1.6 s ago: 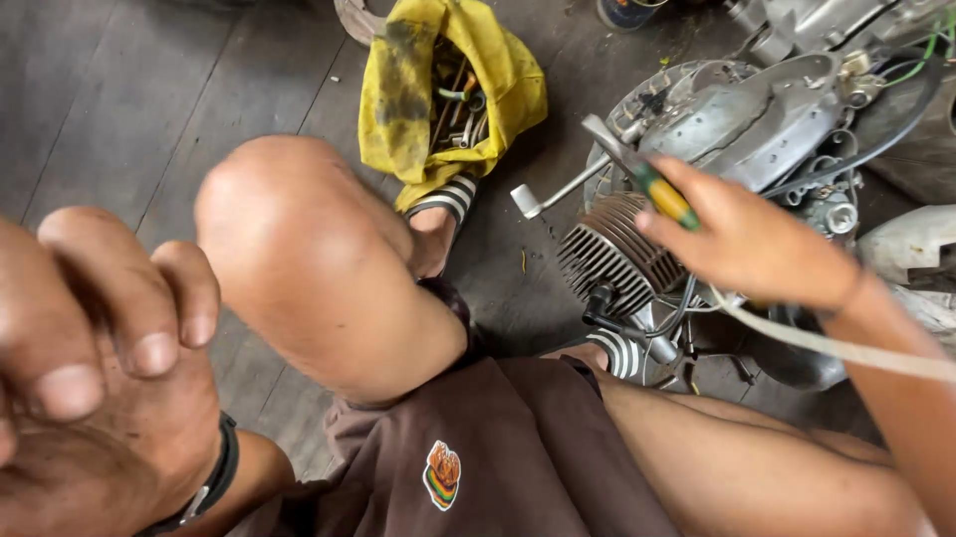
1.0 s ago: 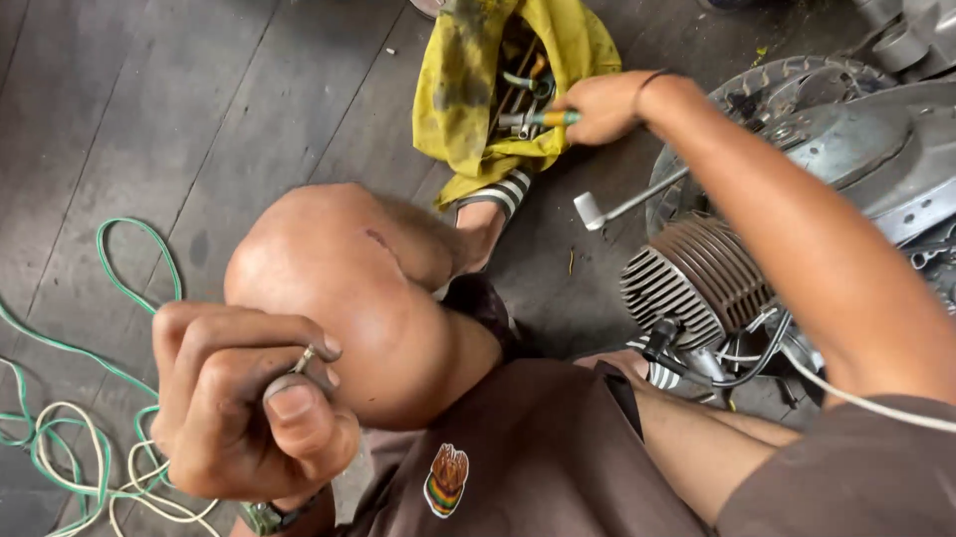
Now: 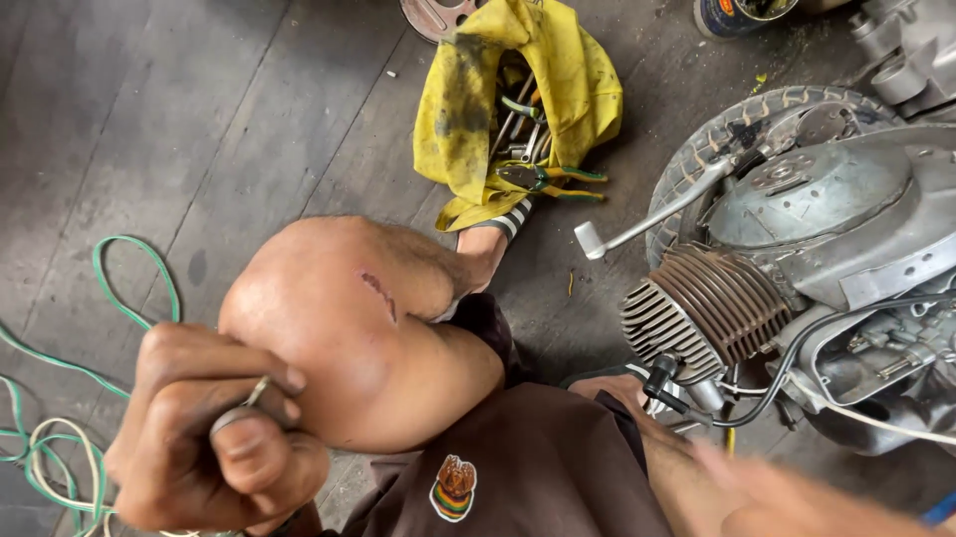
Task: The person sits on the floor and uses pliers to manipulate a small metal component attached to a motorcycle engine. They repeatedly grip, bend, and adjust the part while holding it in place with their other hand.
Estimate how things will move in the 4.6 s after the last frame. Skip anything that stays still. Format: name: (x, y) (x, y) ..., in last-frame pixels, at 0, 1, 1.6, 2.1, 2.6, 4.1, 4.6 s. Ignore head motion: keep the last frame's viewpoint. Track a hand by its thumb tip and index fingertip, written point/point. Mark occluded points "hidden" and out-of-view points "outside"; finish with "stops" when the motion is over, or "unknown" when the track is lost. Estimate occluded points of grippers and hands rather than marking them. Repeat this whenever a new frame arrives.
orange handled pliers: hidden hidden hidden hidden (583, 74) (626, 169) (502, 78)
small metal part with thin pin: (257, 392) (242, 390) (280, 365) (285, 378) (271, 443) (265, 483) (206, 390)
left hand: (251, 404)/(276, 403) (230, 408)/(267, 407) (274, 373)/(301, 379) (292, 392)/(300, 398) (279, 461)/(311, 445) (238, 504)/(290, 483) (178, 414)/(240, 415)
right hand: (678, 461)/(666, 405) (544, 151)/(552, 163) (530, 109)/(557, 105) (576, 70)/(587, 79) (623, 53)/(656, 112) (646, 187)/(692, 206) (518, 94)/(530, 85)

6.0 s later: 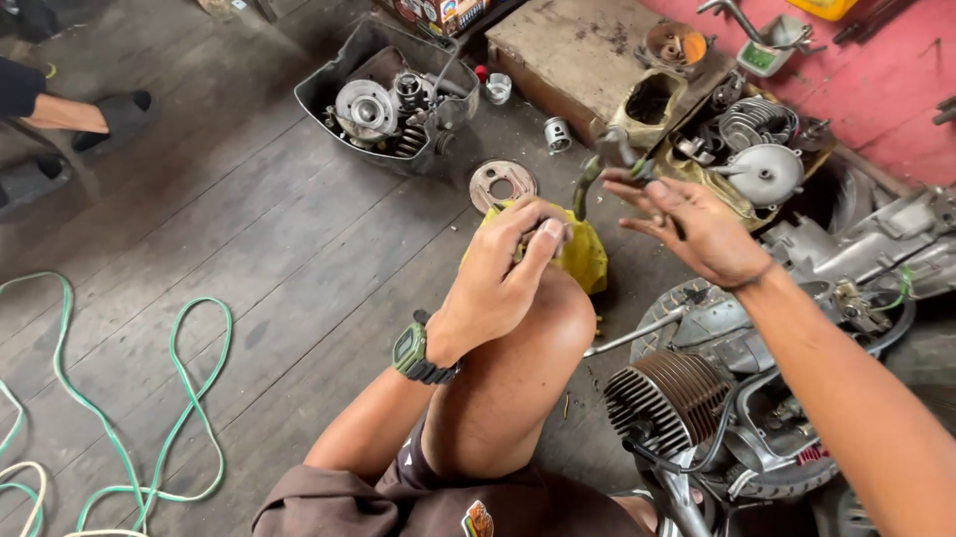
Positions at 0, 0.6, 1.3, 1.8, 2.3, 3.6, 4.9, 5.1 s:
black and green cutting pliers: (615, 167) (866, 253) outside outside (824, 375) (800, 317) (769, 271) (780, 308)
small metal part with thin pin: hidden hidden (805, 317) hidden hidden hidden (664, 252) (701, 281)
left hand: (553, 224)/(557, 251) (810, 283)/(821, 289) (800, 313)/(783, 343) (857, 378)/(876, 393) (845, 377)/(848, 369) (830, 302)/(829, 324) (656, 248)/(646, 285) (684, 284)/(677, 310)
right hand: (652, 187)/(623, 188) (909, 305)/(864, 267) outside outside outside outside (792, 300)/(791, 275) (820, 338)/(808, 309)

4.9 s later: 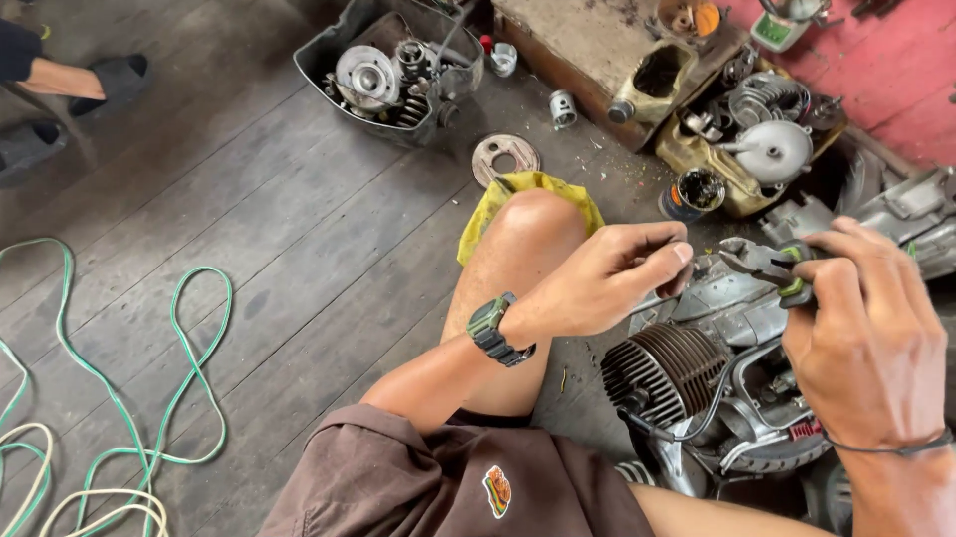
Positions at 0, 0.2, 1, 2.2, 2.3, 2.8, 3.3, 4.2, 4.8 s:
black and green cutting pliers: (789, 272) (798, 307) (685, 355) (807, 345) (804, 354) (781, 350) (778, 356) (757, 369) (757, 369)
small metal part with thin pin: (689, 257) (724, 285) (701, 277) (705, 301) (707, 306) (707, 313) (715, 322) (711, 328) (715, 333)
left hand: (681, 253)/(670, 288) (708, 288)/(700, 312) (693, 279)/(704, 302) (699, 296)/(695, 330) (700, 301)/(698, 333) (697, 311)/(691, 340) (707, 324)/(696, 347) (709, 327)/(691, 355) (700, 332)/(699, 343)
right hand: (810, 299)/(810, 276) (837, 336)/(826, 309) (680, 385)/(670, 337) (825, 362)/(841, 358) (829, 366)/(839, 366) (827, 373)/(829, 371) (816, 389)/(820, 375) (783, 399)/(799, 393) (768, 410)/(786, 385)

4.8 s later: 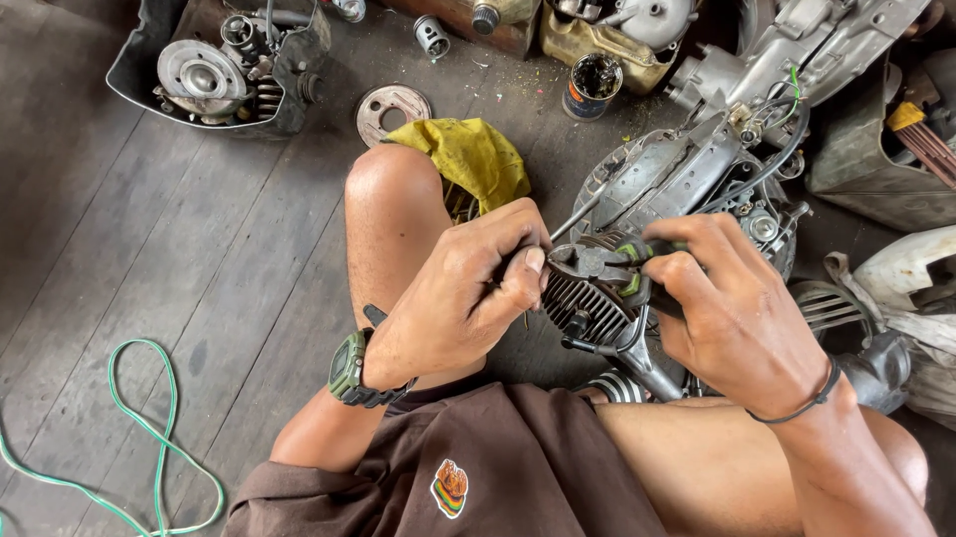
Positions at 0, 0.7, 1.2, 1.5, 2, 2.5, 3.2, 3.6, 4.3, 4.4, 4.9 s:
black and green cutting pliers: (630, 265) (639, 266) (641, 269) (644, 270) (645, 277) (647, 278) (651, 268) (649, 262) (648, 264) stops
left hand: (530, 261)/(535, 272) (538, 244)/(552, 268) (541, 245)/(543, 277) (542, 256)/(545, 276) (534, 284)/(540, 272) (536, 287)/(544, 275) (544, 280)/(550, 266) (539, 273)/(541, 262) (532, 275)/(542, 252) (534, 278)/(542, 253) (533, 279)/(540, 264)
right hand: (656, 300)/(655, 273) (681, 297)/(667, 268) (690, 298)/(674, 269) (692, 301)/(674, 269) (699, 292)/(681, 279) (693, 303)/(679, 276) (687, 299)/(679, 270) (701, 285)/(673, 259) (688, 262)/(686, 266) stops

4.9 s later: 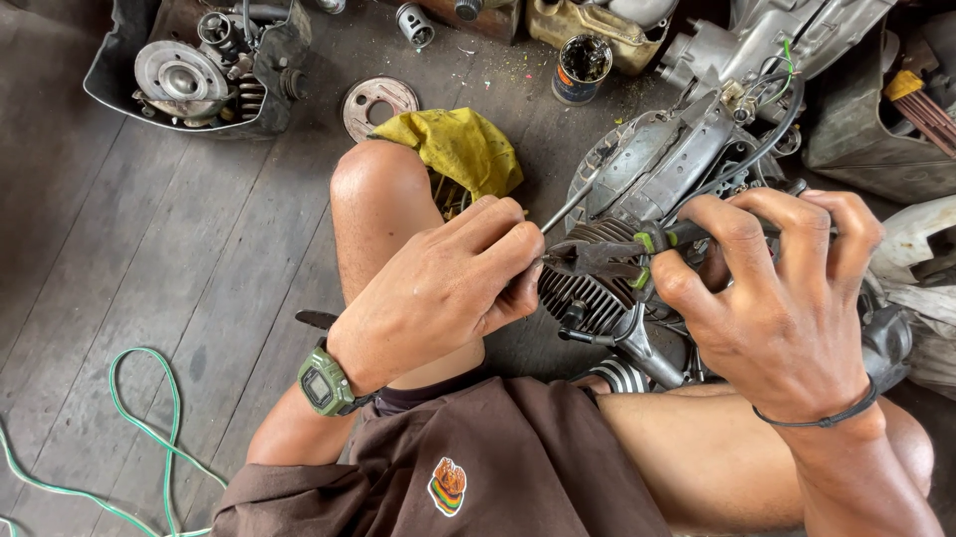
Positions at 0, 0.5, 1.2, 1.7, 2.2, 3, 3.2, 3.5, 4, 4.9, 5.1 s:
black and green cutting pliers: (641, 257) (643, 253) (642, 258) (639, 262) (634, 269) (636, 272) (634, 273) (634, 273) (642, 277) (638, 284) (638, 287)
small metal part with thin pin: (545, 258) (542, 258) (545, 255) (542, 267) (546, 269) (548, 270) (548, 272) (548, 271) (556, 272) (556, 277) (557, 281)
left hand: (524, 273)/(529, 258) (525, 276)/(530, 253) (526, 271)/(527, 267) (530, 291)/(525, 273) (528, 278)/(528, 271) (531, 284)/(537, 264) (531, 281)/(533, 265) (530, 278)/(530, 265) (526, 280)/(536, 269) stops
right hand: (691, 251)/(679, 256) (689, 248)/(683, 250) (703, 270)/(672, 252) (693, 264)/(669, 258) (692, 265)/(662, 261) (692, 284)/(663, 270) (694, 286)/(664, 271) (698, 281)/(665, 271) (712, 278)/(673, 269) (706, 289)/(672, 276) (712, 294)/(676, 284)

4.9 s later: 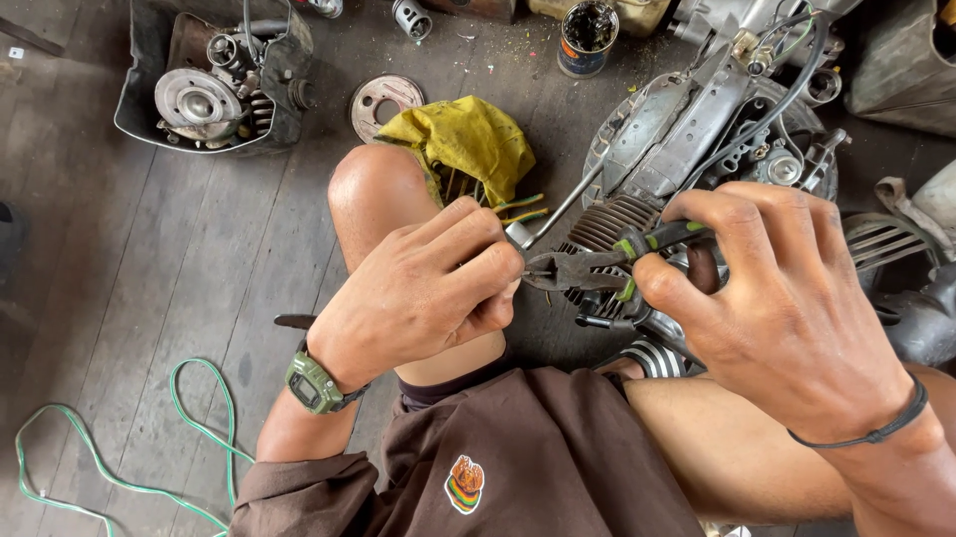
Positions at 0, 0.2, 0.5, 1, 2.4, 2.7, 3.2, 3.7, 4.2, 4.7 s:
black and green cutting pliers: (624, 267) (626, 271) (625, 265) (624, 269) (616, 313) (612, 322) (614, 322) stops
small metal part with thin pin: (527, 273) (529, 278) (530, 272) (530, 275) (515, 243) (517, 247) (519, 253) (518, 254) (526, 258) (512, 247)
left hand: (501, 279)/(501, 277) (501, 279)/(505, 275) (502, 278)/(505, 273) (504, 281)/(508, 273) (493, 241)/(500, 264) (493, 245)/(503, 271) (500, 253)/(503, 280) (503, 256)/(505, 281) (509, 263)/(517, 286) (497, 244)/(510, 271)
right hand: (700, 265)/(658, 256) (707, 269)/(664, 264) (698, 273)/(659, 257) (700, 273)/(665, 265) (644, 346)/(615, 333) (638, 362)/(603, 356) (636, 355)/(609, 361) (640, 361)/(600, 338) (662, 320)/(610, 281) (660, 324)/(598, 313)

